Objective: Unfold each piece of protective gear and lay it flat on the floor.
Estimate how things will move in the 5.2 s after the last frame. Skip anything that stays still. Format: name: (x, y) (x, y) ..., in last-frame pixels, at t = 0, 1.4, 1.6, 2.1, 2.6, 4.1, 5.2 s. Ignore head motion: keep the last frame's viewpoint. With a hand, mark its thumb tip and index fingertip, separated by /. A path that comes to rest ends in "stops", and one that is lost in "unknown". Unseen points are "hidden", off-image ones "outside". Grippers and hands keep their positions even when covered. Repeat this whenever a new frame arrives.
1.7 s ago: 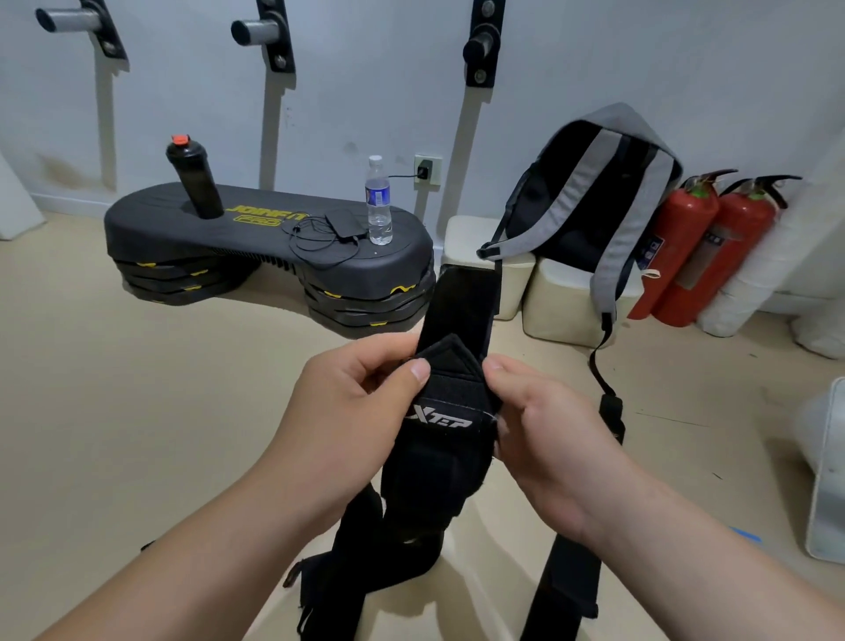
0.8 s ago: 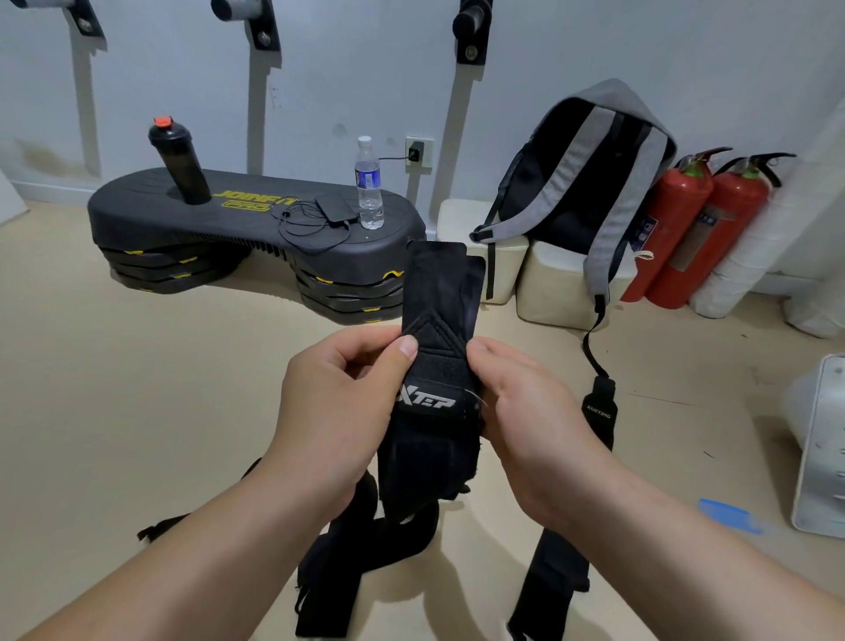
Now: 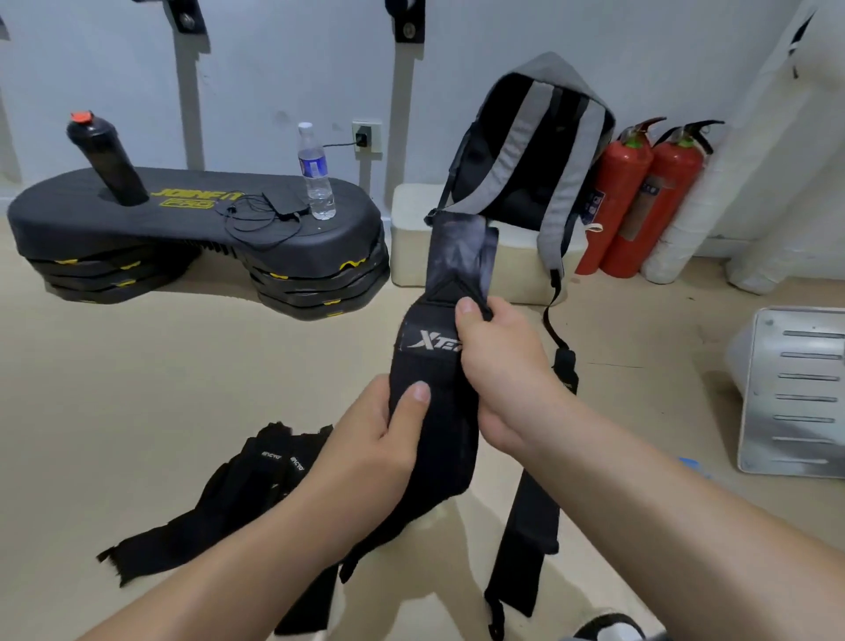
black XTEP wrist wraps: (433, 416) (497, 492) (522, 477) (499, 430) (499, 434) (473, 448) (473, 448)
black XUEYING wrist wrap: (544, 482) (544, 482) (544, 482) (544, 482) (544, 482) (524, 412) (550, 426)
black wrist wrap with grey lettering: (518, 575) (518, 575) (518, 575) (518, 575) (518, 575) (518, 575) (533, 481)
left hand: (420, 378)/(434, 394) (489, 454)/(489, 448) (520, 467)/(515, 468) (486, 445)/(485, 440) (485, 498)/(478, 484) (503, 480)/(502, 471) (535, 462)/(541, 484)
right hand: (461, 305)/(440, 303) (504, 392)/(493, 396) (538, 421)/(536, 388) (524, 380)/(529, 354) (513, 433)/(536, 433) (547, 456)/(570, 459) (542, 534)/(537, 534)

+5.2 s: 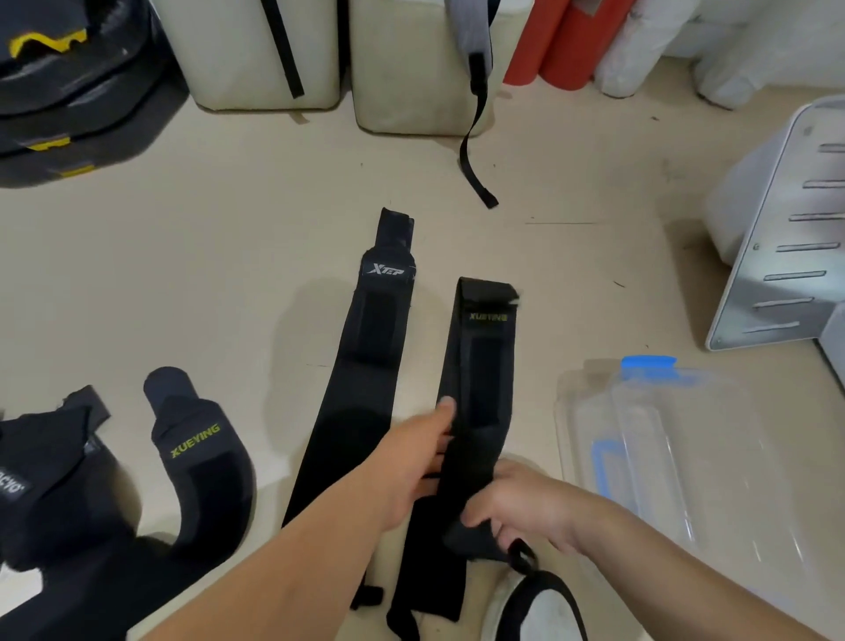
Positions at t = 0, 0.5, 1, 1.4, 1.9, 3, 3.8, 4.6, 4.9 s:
black XUEYING wrist wrap: (478, 416) (470, 497) (435, 497) (427, 501) (226, 538) (150, 549) (158, 538) (188, 449) (200, 451)
black XUEYING wrist wrap: (211, 515) (211, 515) (211, 515) (211, 515) (179, 493) (174, 558) (171, 548) (190, 466) (201, 462)
black wrist wrap with grey lettering: (442, 509) (462, 345) stops
left hand: (451, 403)/(463, 432) (463, 533)/(460, 501) (444, 381)/(443, 393) (422, 378)/(420, 379) (183, 508)/(191, 496) (136, 511)/(162, 499) (128, 498)/(143, 454) (161, 522)/(180, 472) (180, 506)/(187, 485)
right hand: (465, 525)/(458, 511) (487, 380)/(474, 387) (473, 430)/(435, 406) (432, 378)/(444, 366) (263, 375)/(251, 397) (173, 422)/(171, 435) (179, 414)/(174, 419) (206, 289)/(191, 311) (210, 331)/(212, 341)

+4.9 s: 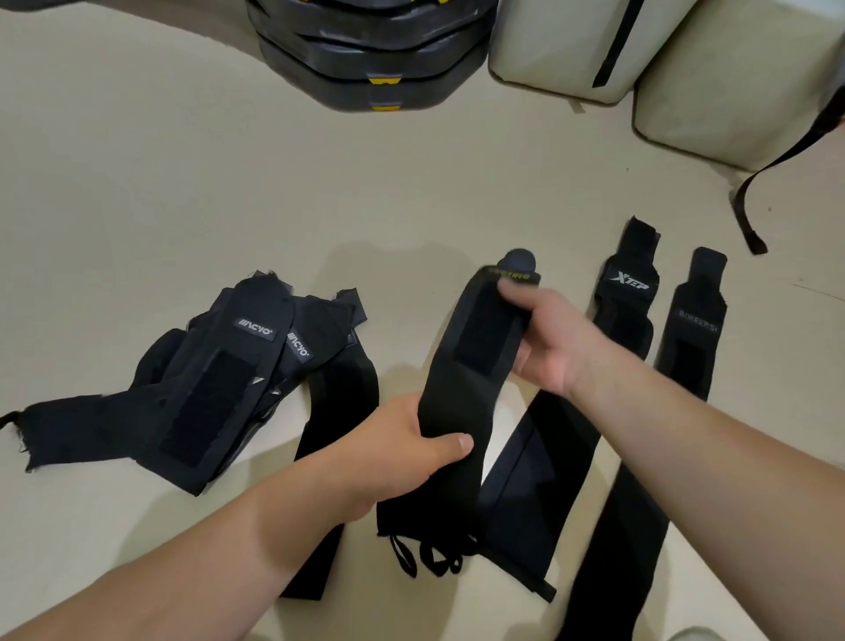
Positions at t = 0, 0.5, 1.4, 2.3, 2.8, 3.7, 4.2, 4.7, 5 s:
black XUEYING wrist wrap: (462, 390) (493, 344) (518, 341) stops
black XUEYING wrist wrap: (456, 399) (488, 354) hidden hidden hidden hidden hidden hidden hidden
black wrist wrap with white and yellow label: (337, 423) (337, 423) (313, 496) (331, 454) (372, 449) (774, 433) (769, 460) (716, 430) (689, 437)
left hand: (470, 435)/(470, 419) (434, 444)/(445, 445) (332, 434)/(344, 419) (296, 392)/(305, 373) (362, 328)/(378, 371) (805, 506)/(761, 487) (745, 563)/(717, 532) (690, 539)/(657, 508) (639, 498)/(618, 493)
right hand: (501, 289)/(486, 296) (503, 296)/(557, 260) (343, 371)/(343, 367) (365, 395)/(368, 390) (429, 345)/(422, 350) (730, 376)/(750, 337) (815, 339)/(816, 314) (750, 340)/(770, 302) (653, 385)/(686, 347)

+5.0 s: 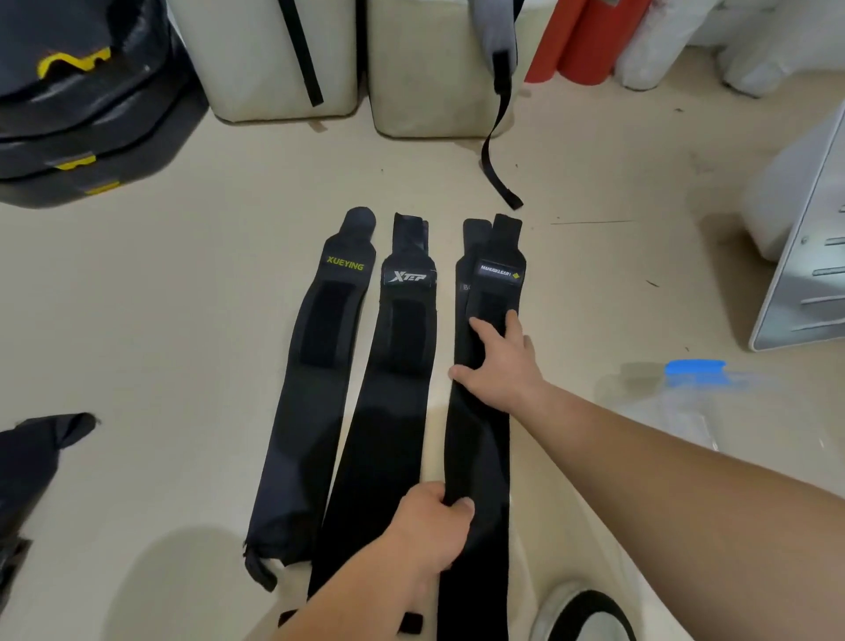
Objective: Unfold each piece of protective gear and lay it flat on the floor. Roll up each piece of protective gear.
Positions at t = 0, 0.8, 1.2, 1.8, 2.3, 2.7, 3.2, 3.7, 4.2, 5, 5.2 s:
black wrist wrap with grey lettering: (466, 278) (443, 263) (479, 280) (479, 280) (479, 280) hidden hidden hidden hidden hidden hidden
black wrist wrap with white and yellow label: (481, 410) (484, 425) (496, 427) (493, 414) (493, 414) hidden hidden hidden hidden hidden hidden
black NCYO wrist wrap: (20, 473) (20, 473) (20, 473) (20, 473) (20, 473) (20, 473) (20, 473) (20, 473) outside outside outside
left hand: (460, 487)/(453, 486) (500, 540)/(481, 541) (474, 542)/(470, 552) (439, 538)/(431, 546) (102, 544)/(130, 502) outside outside outside outside outside outside
right hand: (453, 368)/(475, 318) (447, 408)/(455, 350) (471, 358)/(485, 310) (448, 429)/(451, 379) (147, 471)/(162, 450) (23, 503)/(70, 495) outside outside outside outside outside

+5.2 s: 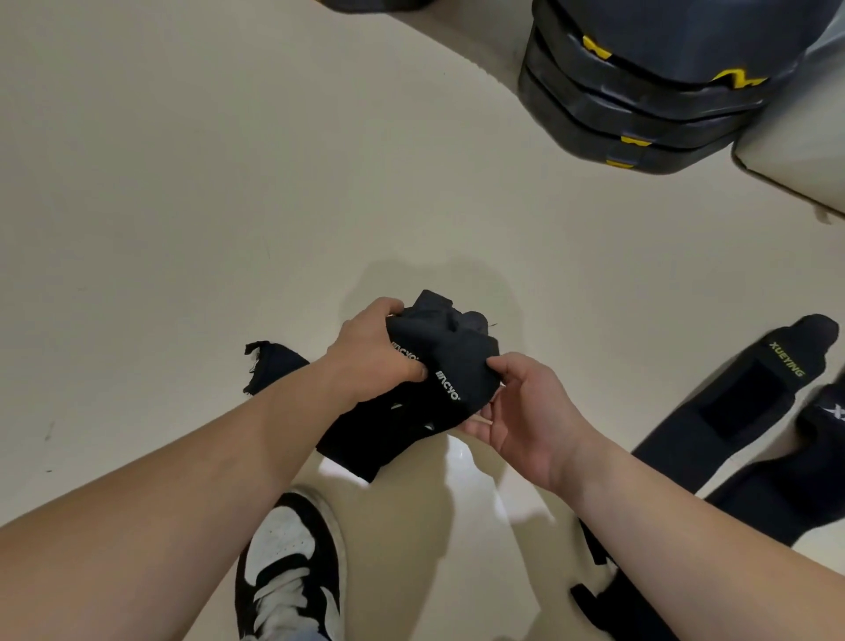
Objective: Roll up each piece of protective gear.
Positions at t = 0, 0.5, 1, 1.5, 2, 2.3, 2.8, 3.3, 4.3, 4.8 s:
frayed black NCYO wrist wrap: (376, 410) (425, 369) (385, 414) (372, 411) (397, 406) (401, 414) (433, 324) (425, 336) (477, 281) hidden
black NCYO wrist wrap: (442, 397) (456, 402) (435, 407) (427, 417) (442, 400) (446, 400) (479, 325) (474, 358) (511, 305) (510, 241)
left hand: (436, 378)/(418, 317) (435, 375)/(443, 294) (400, 329)/(415, 300) (405, 364)/(382, 328) (434, 335)/(453, 336) (462, 346)/(456, 348) (390, 394)/(370, 398) (432, 377)/(458, 366) (516, 389)/(508, 360) (405, 468)/(379, 465)
right hand: (483, 369)/(450, 360) (485, 355)/(466, 348) (466, 343)/(436, 338) (456, 363)/(437, 353) (458, 342)/(436, 320) (470, 337)/(440, 329) (540, 234)/(517, 236) (454, 331)/(437, 312) (533, 204)/(524, 210) outside

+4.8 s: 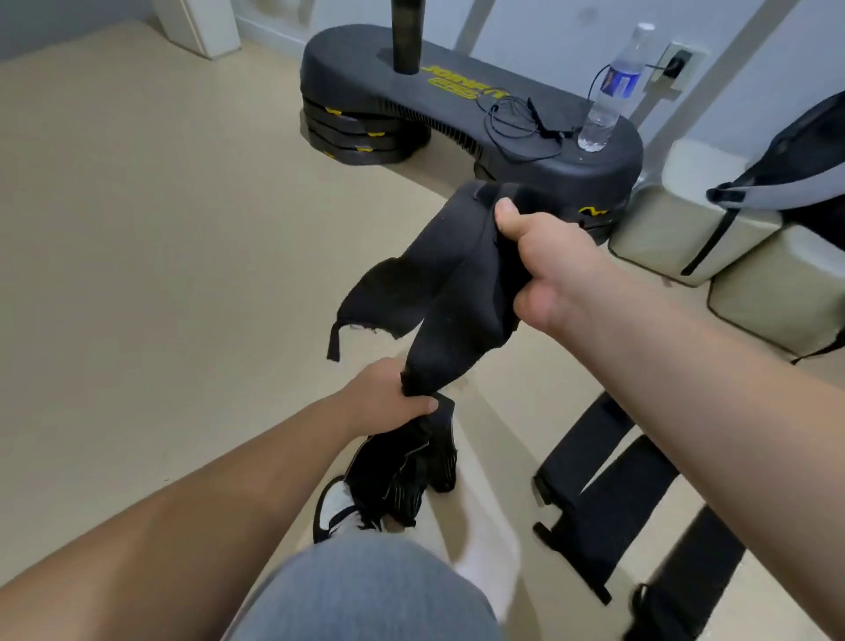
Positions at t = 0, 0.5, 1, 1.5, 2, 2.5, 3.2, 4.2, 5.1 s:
frayed black NCYO wrist wrap: (422, 264) (591, 225) (783, 332) (722, 410) (744, 389) (683, 380) (682, 452) (754, 501) (784, 484)
black NCYO wrist wrap: (469, 304) (620, 248) outside (802, 444) (831, 442) outside outside outside outside
left hand: (433, 403)/(421, 404) (455, 364)/(435, 372) (727, 114)/(755, 290) (787, 343)/(796, 307) (807, 289)/(834, 292) (694, 289)/(732, 292) (673, 336)/(691, 332) (842, 346)/outside outside
right hand: (490, 210)/(504, 212) (670, 132)/(673, 140) outside outside/(779, 409) outside outside outside outside outside

